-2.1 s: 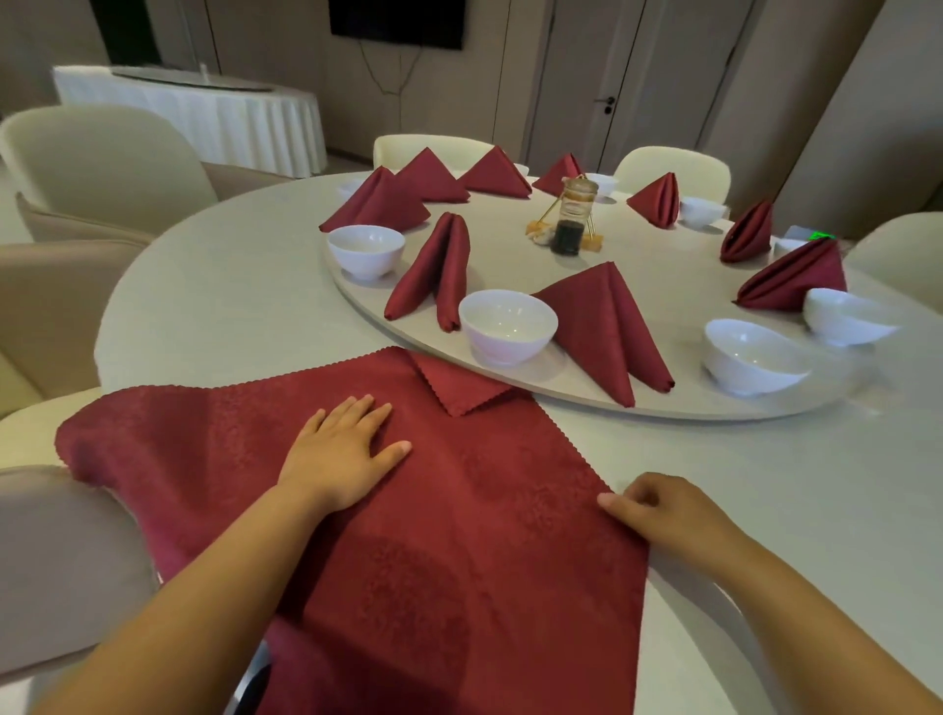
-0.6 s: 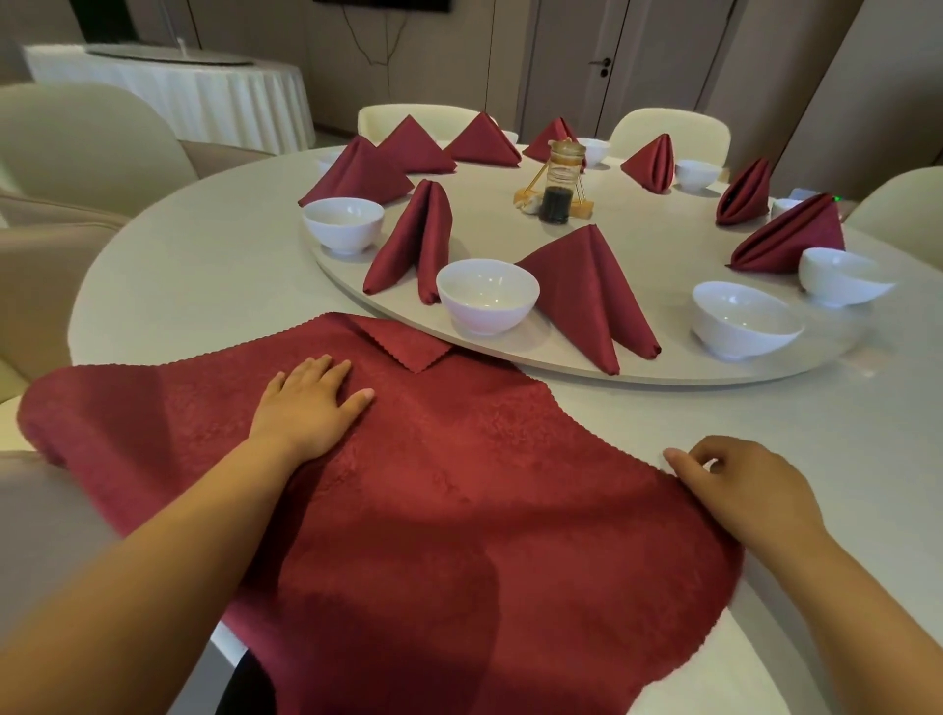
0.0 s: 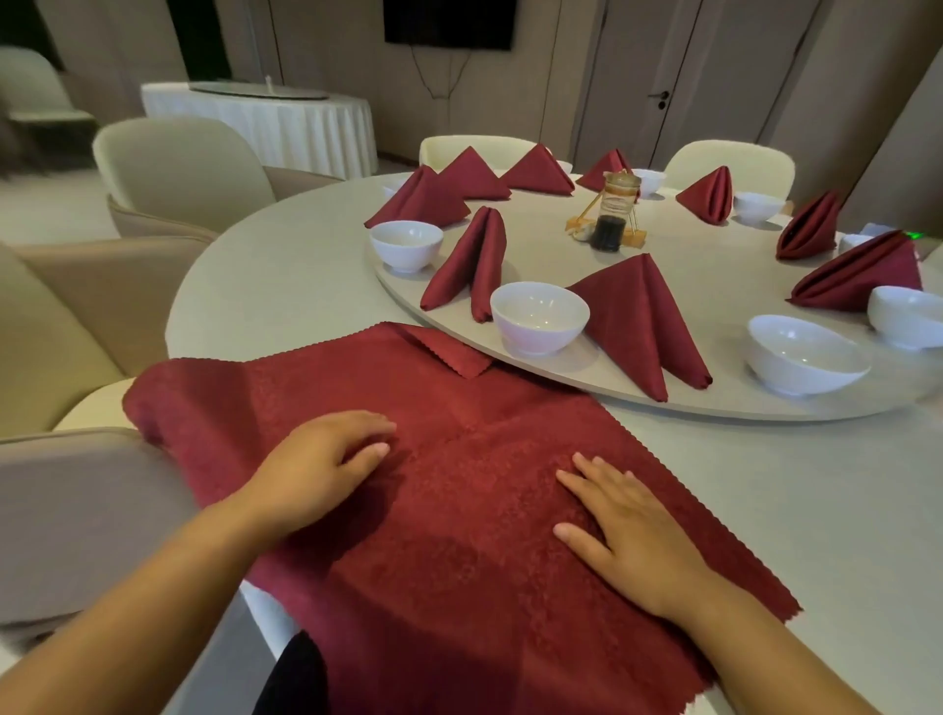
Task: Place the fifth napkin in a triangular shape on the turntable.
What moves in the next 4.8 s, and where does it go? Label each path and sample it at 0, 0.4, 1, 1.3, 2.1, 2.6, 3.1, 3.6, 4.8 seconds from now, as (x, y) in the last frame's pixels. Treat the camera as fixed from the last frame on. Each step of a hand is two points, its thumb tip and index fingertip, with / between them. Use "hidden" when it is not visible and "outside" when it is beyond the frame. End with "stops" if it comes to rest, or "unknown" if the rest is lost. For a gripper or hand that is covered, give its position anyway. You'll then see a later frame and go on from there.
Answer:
red cloth napkin: (442, 509) (439, 524) (434, 537) (428, 489) (425, 487) (418, 580) (456, 510) (447, 472) (494, 499)
left hand: (404, 445)/(403, 420) (373, 599)/(392, 564) (385, 525)/(397, 543) (419, 458)/(424, 449) (395, 639)/(412, 572) (196, 712)/(224, 635) (380, 388)/(361, 401) (407, 336)/(402, 336) (478, 379)/(461, 340)
right hand: (591, 542)/(547, 448) (588, 544)/(544, 447) outside/(492, 590) (468, 694)/(453, 568) (479, 533)/(469, 550) (503, 569)/(585, 610) (530, 471)/(567, 518) (600, 513)/(606, 462) (744, 520)/(749, 525)

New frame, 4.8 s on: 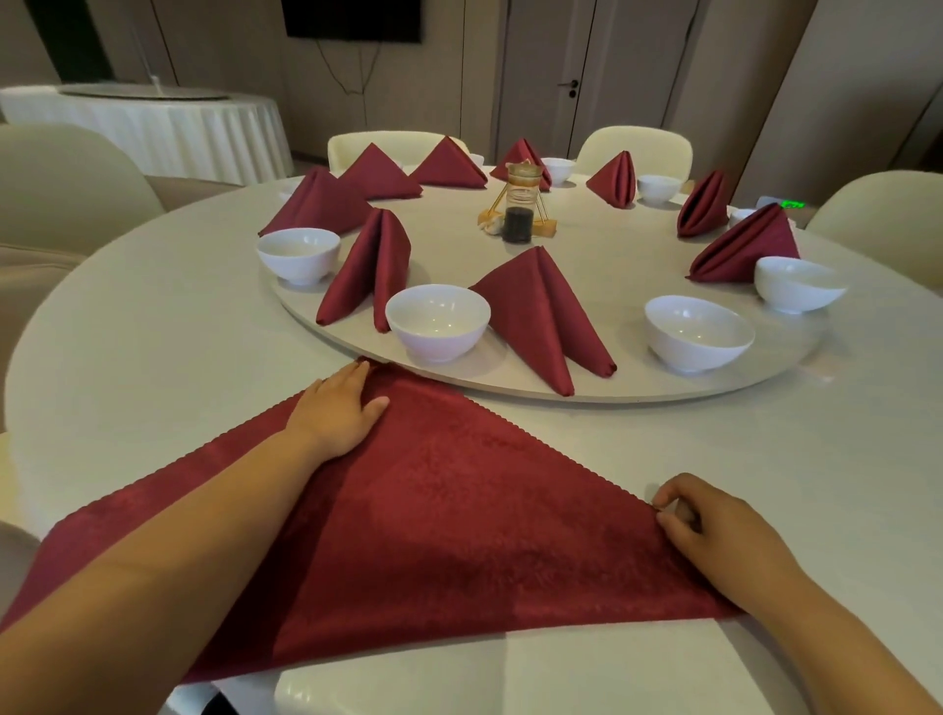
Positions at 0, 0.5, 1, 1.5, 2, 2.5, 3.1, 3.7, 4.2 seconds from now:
red cloth napkin: (405, 523) (409, 520) (387, 522) (394, 526) (407, 519) (434, 534) (385, 542) (383, 538) (284, 586)
left hand: (383, 394)/(364, 353) (364, 379)/(361, 380) (371, 532)/(366, 439) (375, 519)/(367, 441) (418, 504)/(391, 440) (432, 499)/(419, 440) (252, 660)/(281, 553) outside outside
right hand: (653, 507)/(654, 514) (656, 502)/(628, 486) (655, 528)/(625, 490) (573, 586)/(550, 484) (737, 526)/(742, 536) (503, 539)/(494, 483) (450, 617)/(432, 485) (423, 552)/(425, 487) (370, 671)/(363, 514)

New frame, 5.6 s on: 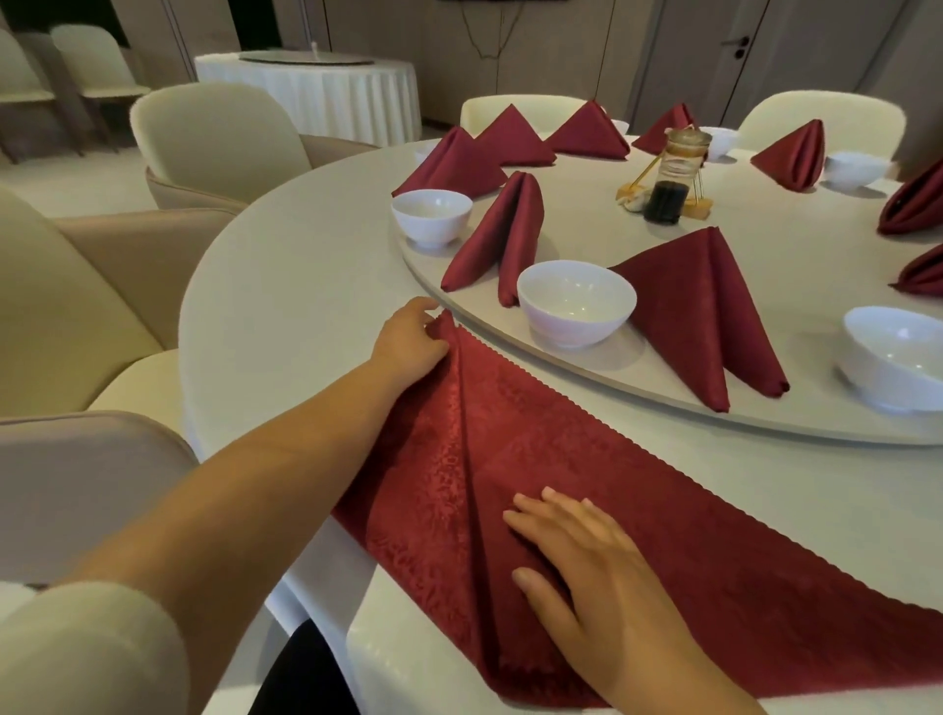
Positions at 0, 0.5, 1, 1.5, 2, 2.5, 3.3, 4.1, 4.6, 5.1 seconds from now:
red cloth napkin: (538, 494) (516, 501) (523, 510) (526, 505) (523, 532) (528, 541) (440, 571) (407, 481) (395, 488) (421, 490)
left hand: (440, 340)/(435, 300) (458, 554)/(417, 542) (377, 512)/(344, 396) (465, 618)/(438, 559) (488, 694)/(476, 679) (507, 713)/(473, 683) (372, 621)/(385, 551) (350, 603)/(405, 480) (392, 601)/(407, 525) (400, 587)/(401, 518)
right hand: (514, 536)/(495, 507) (489, 577)/(458, 512) (475, 574)/(456, 569) (472, 574)/(452, 580) (517, 694)/(500, 620) outside/(885, 612) (768, 431)/(739, 455) (475, 343)/(478, 348) (432, 475)/(421, 410) (548, 456)/(547, 411)

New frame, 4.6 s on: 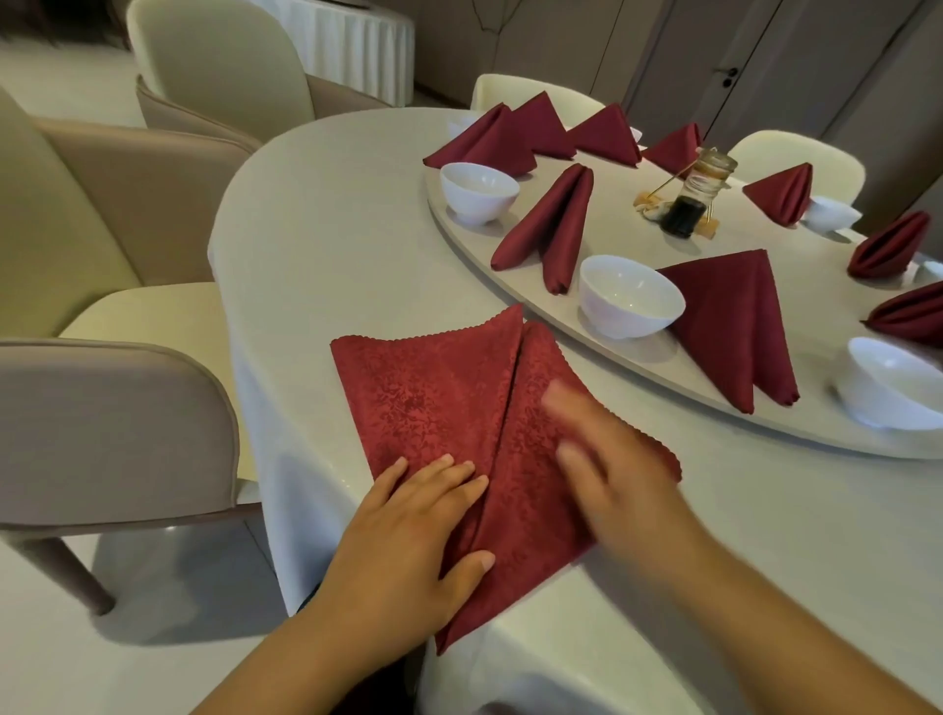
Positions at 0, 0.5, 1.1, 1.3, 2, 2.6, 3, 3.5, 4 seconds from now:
red cloth napkin: (494, 450) (499, 455) (502, 456) (501, 450) (688, 517) (513, 534) (490, 480) (491, 461) (497, 471)
left hand: (491, 551)/(486, 485) (506, 538)/(485, 479) (412, 537)/(450, 486) (414, 531)/(460, 480) (708, 338)/(714, 297) (512, 397)/(524, 402) (496, 346)/(496, 344) (355, 367)/(374, 351) (340, 421)/(355, 403)
right hand: (544, 441)/(526, 381) (611, 436)/(603, 395) (578, 563)/(551, 530) (554, 568)/(535, 525) (887, 382)/(874, 415) (580, 418)/(577, 429) (562, 355)/(554, 358) (636, 426)/(641, 420) (643, 444)/(648, 442)

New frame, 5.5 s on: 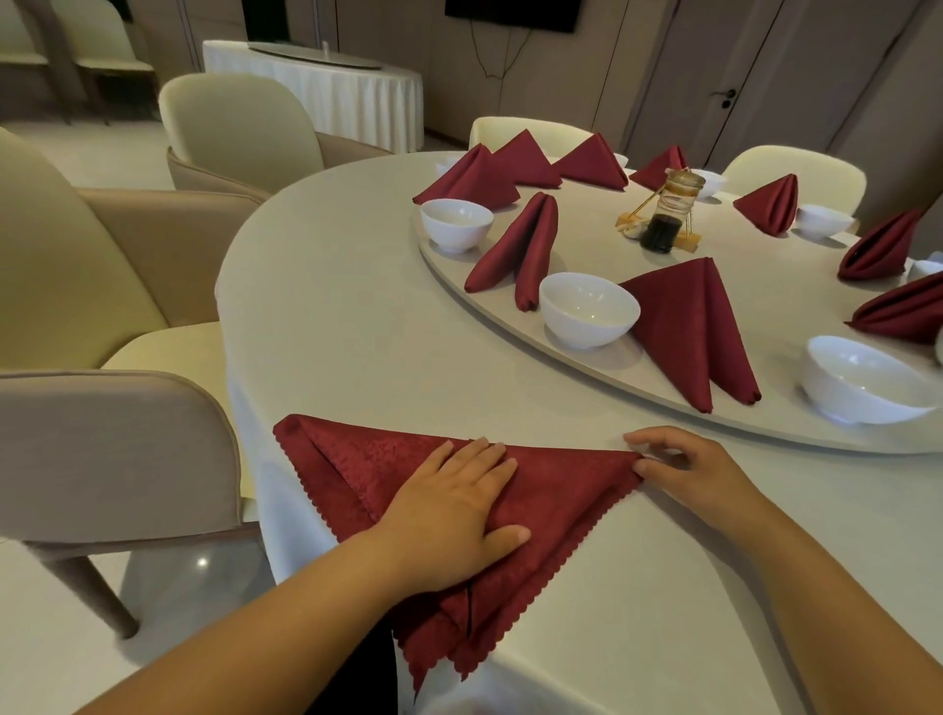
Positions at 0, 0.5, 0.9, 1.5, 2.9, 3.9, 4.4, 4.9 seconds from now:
red cloth napkin: (449, 516) (449, 523) (451, 522) (451, 520) (464, 442) (458, 465) (463, 469) (489, 450)
left hand: (531, 515)/(525, 435) (530, 538)/(508, 442) (489, 530)/(470, 507) (466, 482)/(453, 426) (363, 369)/(362, 358) (386, 468)/(376, 451) (304, 461)/(302, 482) (409, 360)/(415, 356)
right hand: (625, 460)/(616, 440) (564, 429)/(536, 413) (499, 477)/(475, 419) (463, 449)/(456, 402) (545, 396)/(539, 401) (462, 488)/(436, 414) (474, 498)/(434, 432) (517, 472)/(478, 418)

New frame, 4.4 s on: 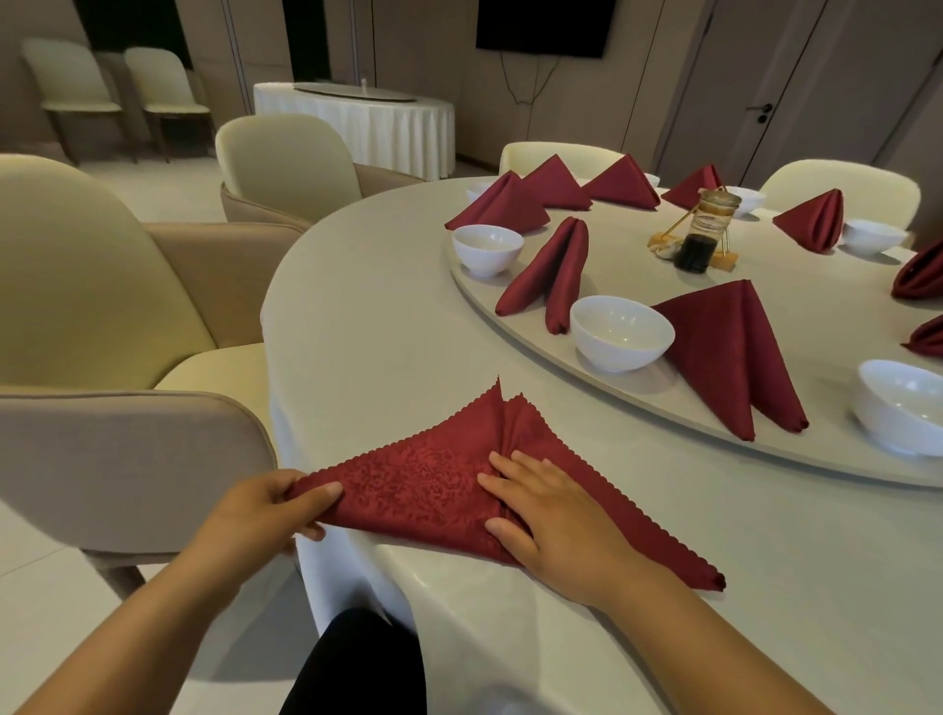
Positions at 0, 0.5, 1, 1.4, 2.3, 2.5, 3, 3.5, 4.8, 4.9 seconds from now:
red cloth napkin: (494, 494) (520, 476) (571, 503) (589, 497) (574, 519) (571, 516) (573, 516) (584, 512) (761, 469) (767, 470)
left hand: (340, 482)/(338, 503) (441, 386)/(448, 383) (674, 496)/(664, 504) (690, 551)/(691, 556) (558, 434)/(562, 409) (553, 427)/(561, 408) (548, 433)/(562, 408) (551, 434)/(563, 407) (749, 457)/(728, 434) (764, 458)/(755, 425)
right hand: (505, 525)/(465, 456) (549, 499)/(509, 443) (630, 512)/(611, 486) (702, 482)/(696, 476) (683, 517)/(674, 484) (639, 457)/(630, 410) (636, 554)/(615, 460) (568, 602)/(563, 529) (806, 445)/(789, 430) (805, 447)/(787, 437)

